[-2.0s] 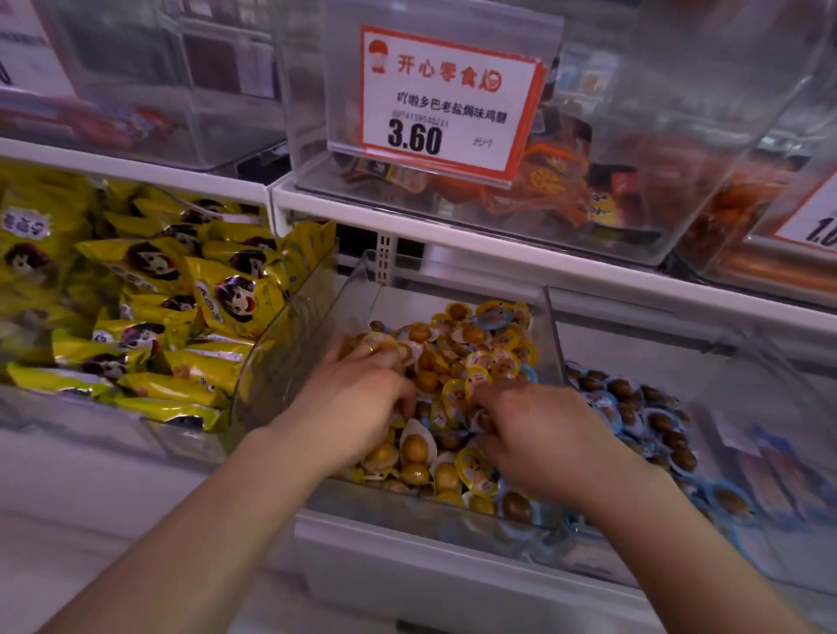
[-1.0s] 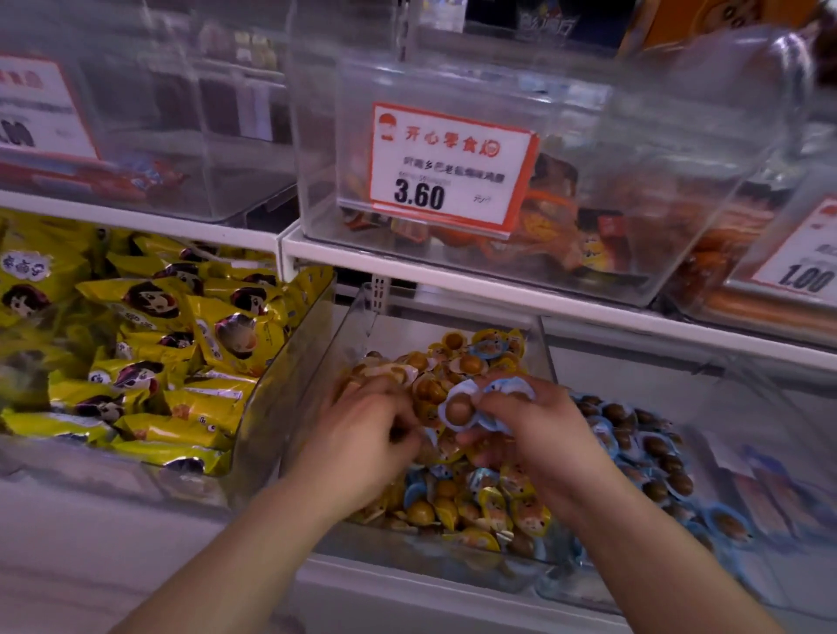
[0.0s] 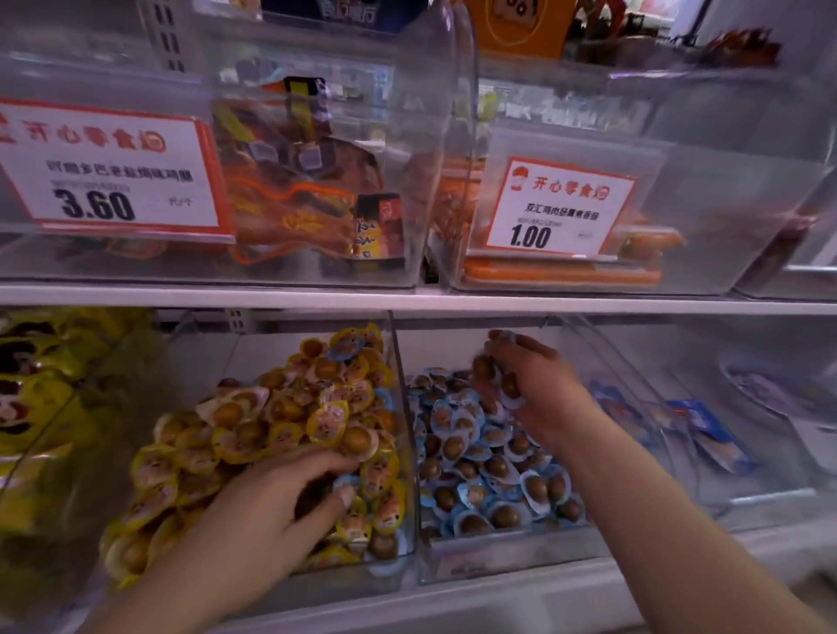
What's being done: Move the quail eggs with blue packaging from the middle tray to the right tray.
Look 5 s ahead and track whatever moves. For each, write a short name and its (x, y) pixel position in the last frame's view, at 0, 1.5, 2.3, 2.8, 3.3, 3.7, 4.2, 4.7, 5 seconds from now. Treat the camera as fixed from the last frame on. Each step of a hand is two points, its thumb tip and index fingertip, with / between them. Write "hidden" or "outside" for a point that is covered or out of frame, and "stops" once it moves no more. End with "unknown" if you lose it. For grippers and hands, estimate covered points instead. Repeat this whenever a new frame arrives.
handful of blue-packaged quail eggs: hidden hidden (206, 420) (191, 428) (172, 427) (236, 477) hidden hidden hidden
handful of blue-packaged quail eggs: hidden hidden hidden hidden (270, 403) (284, 418) (298, 434) (315, 411) (315, 421)
left hand: (356, 492)/(367, 470) (293, 505)/(285, 443) (220, 417)/(220, 394) (205, 429)/(213, 398) (190, 428)/(201, 395) (264, 480)/(251, 471) (260, 480)/(253, 458) (282, 492)/(284, 448) (275, 486)/(262, 445)
right hand: (488, 347)/(484, 340) (337, 457)/(314, 441) (270, 486)/(272, 415) (279, 484)/(270, 457) (266, 423)/(257, 417) (294, 460)/(312, 461) (284, 423)/(306, 425) (320, 421)/(305, 372) (304, 415)/(306, 398)

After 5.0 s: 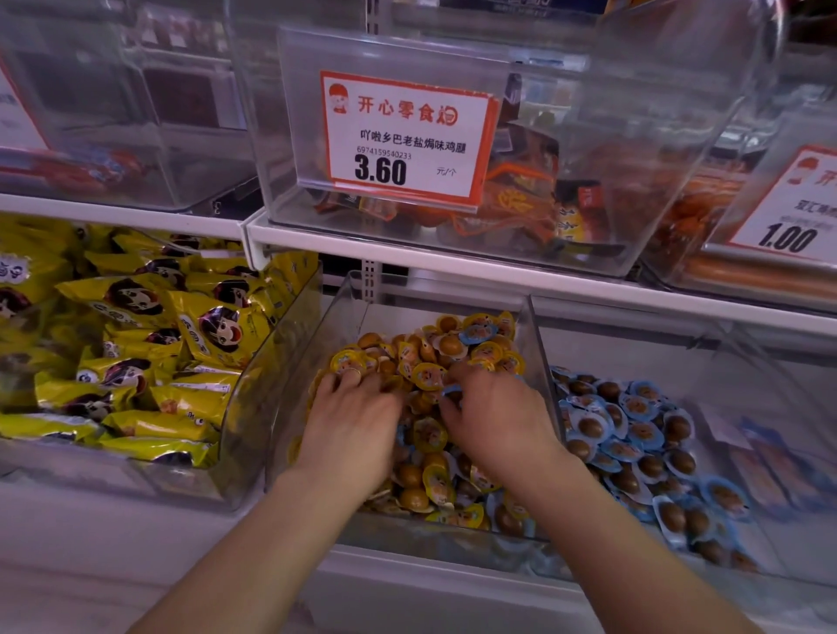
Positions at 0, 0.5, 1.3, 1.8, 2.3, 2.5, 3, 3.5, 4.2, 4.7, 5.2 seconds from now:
handful of blue-packaged quail eggs: hidden (406, 360) (575, 356) hidden hidden hidden hidden hidden hidden hidden hidden
handful of blue-packaged quail eggs: (452, 393) (443, 416) (556, 388) hidden hidden hidden hidden hidden hidden hidden hidden
handful of blue-packaged quail eggs: hidden hidden hidden hidden hidden hidden (435, 432) (391, 406) (499, 494) (495, 446) (411, 384)
left hand: (410, 444)/(401, 404) (398, 346)/(389, 364) (469, 410)/(477, 370) (506, 533)/(495, 464) (434, 410)/(421, 416) (442, 429)/(441, 398) (447, 456)/(453, 428) (440, 399)/(427, 385) (529, 535)/(480, 462) (519, 478)/(506, 471) (436, 381)/(454, 378)
right hand: (445, 385)/(444, 370) (448, 371)/(423, 383) (530, 363)/(530, 340) (616, 357)/(585, 382) (514, 444)/(481, 433) (513, 484)/(492, 460) (486, 487)/(486, 477) (469, 378)/(458, 374) (586, 392)/(575, 383) (567, 394)/(555, 386) (493, 384)/(481, 363)

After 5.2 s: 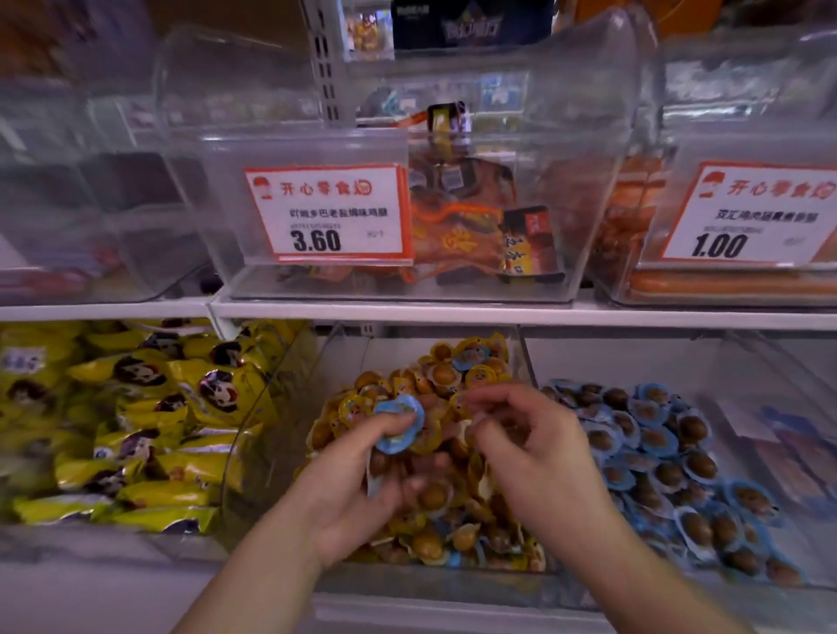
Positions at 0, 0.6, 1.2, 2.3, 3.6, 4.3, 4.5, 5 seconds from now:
handful of blue-packaged quail eggs: (398, 425) (439, 470) (641, 401) hidden hidden hidden hidden hidden
handful of blue-packaged quail eggs: (471, 356) (471, 356) (471, 356) (422, 392) (600, 404) hidden hidden hidden
left hand: (420, 420)/(441, 413) (463, 455)/(454, 382) (529, 424)/(523, 391) (441, 406)/(434, 402) (637, 417)/(610, 373) (485, 405)/(485, 369) (462, 428)/(458, 390) (472, 372)/(465, 359)
right hand: (477, 416)/(460, 397) (440, 404)/(405, 401) (670, 368)/(628, 384) (542, 385)/(535, 375) (593, 371)/(540, 369) (615, 397)/(595, 398) (510, 450)/(493, 413) (515, 455)/(485, 431)

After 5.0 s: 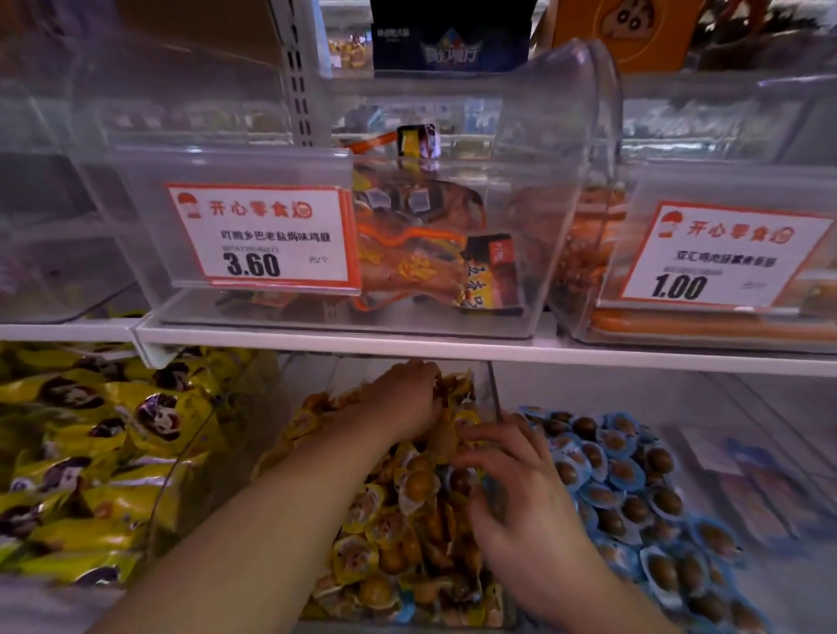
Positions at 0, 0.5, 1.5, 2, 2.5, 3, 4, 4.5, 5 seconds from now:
handful of blue-packaged quail eggs: hidden (418, 405) (430, 409) (412, 418) (519, 482) (623, 454) hidden hidden hidden
left hand: (440, 398)/(435, 383) (418, 408)/(439, 402) (428, 422)/(434, 405) (423, 440)/(436, 412) (543, 487)/(528, 422) (437, 503)/(448, 472) (399, 478)/(417, 454) (448, 462)/(436, 425) (442, 482)/(452, 458)
right hand: (477, 493)/(447, 465) (473, 492)/(446, 468) (474, 493)/(446, 472) (473, 491)/(448, 468) (536, 450)/(474, 442) (617, 423)/(607, 417) (487, 443)/(486, 407) (486, 443)/(491, 404) (487, 442)/(493, 402)

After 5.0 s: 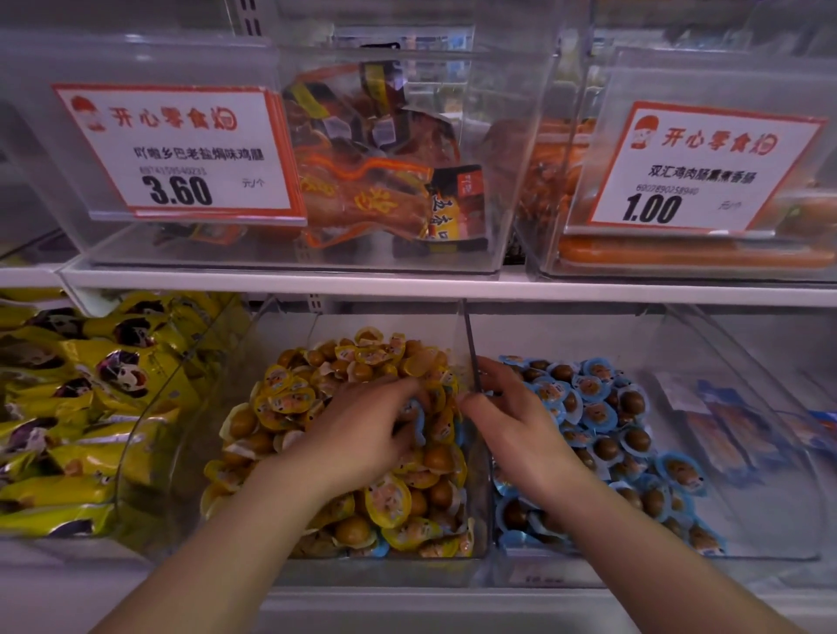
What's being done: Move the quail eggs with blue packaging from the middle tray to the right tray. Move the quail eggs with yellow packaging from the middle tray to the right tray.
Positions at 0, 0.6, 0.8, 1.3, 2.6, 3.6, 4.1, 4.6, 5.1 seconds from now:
handful of blue-packaged quail eggs: (412, 420) (407, 403) (405, 397) (400, 380) hidden hidden hidden hidden hidden
handful of blue-packaged quail eggs: hidden hidden hidden hidden hidden (302, 531) (363, 515) (378, 506) (367, 509)
left hand: (417, 429)/(427, 407) (415, 460)/(431, 392) (415, 454)/(434, 391) (424, 376)/(422, 354) (263, 501)/(296, 481) (269, 549)/(301, 527) (343, 520)/(376, 481) (391, 534)/(412, 487) (390, 541)/(414, 504)
right hand: (461, 388)/(469, 350) (460, 391)/(463, 356) (463, 391)/(463, 353) (491, 358)/(487, 323) (466, 400)/(434, 403) (370, 454)/(342, 458) (412, 495)/(415, 494) (455, 467)/(425, 462) (445, 461)/(425, 459)

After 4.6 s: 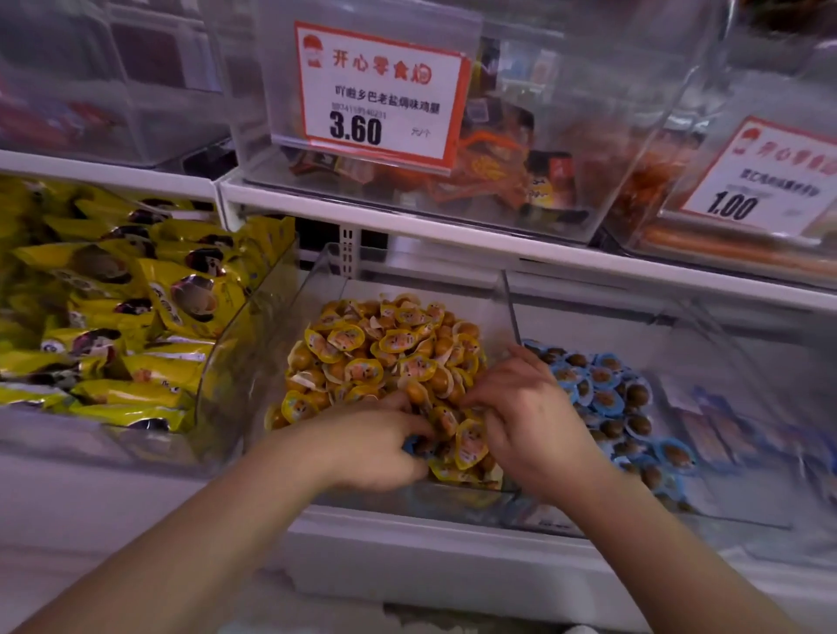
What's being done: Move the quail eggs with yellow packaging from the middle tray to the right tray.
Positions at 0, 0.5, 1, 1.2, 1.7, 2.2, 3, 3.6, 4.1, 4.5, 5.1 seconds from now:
handful of blue-packaged quail eggs: (417, 446) (407, 447) (383, 401) (373, 365) (353, 376) (391, 374) (430, 382) (432, 435) (561, 357) hidden hidden
blue-packaged quail egg: hidden hidden hidden (406, 458) (406, 458) (406, 458) (398, 444) (394, 437) (574, 400) hidden hidden
left hand: (432, 468)/(444, 436) (426, 476)/(445, 450) (412, 387)/(416, 383) (374, 334)/(394, 341) (358, 339)/(377, 334) (367, 339)/(385, 315) (461, 400)/(457, 309) (397, 423)/(392, 415) (431, 371)/(449, 369) (449, 475)/(441, 463) (403, 400)/(413, 391)
right hand: (495, 418)/(465, 413) (486, 412)/(465, 410) (486, 404)/(462, 410) (467, 387)/(442, 380) (366, 398)/(372, 380) (389, 378)/(401, 351) (425, 357)/(410, 350) (407, 393)/(403, 387) (515, 345)/(519, 338) (577, 320)/(558, 325) (525, 360)/(504, 354)

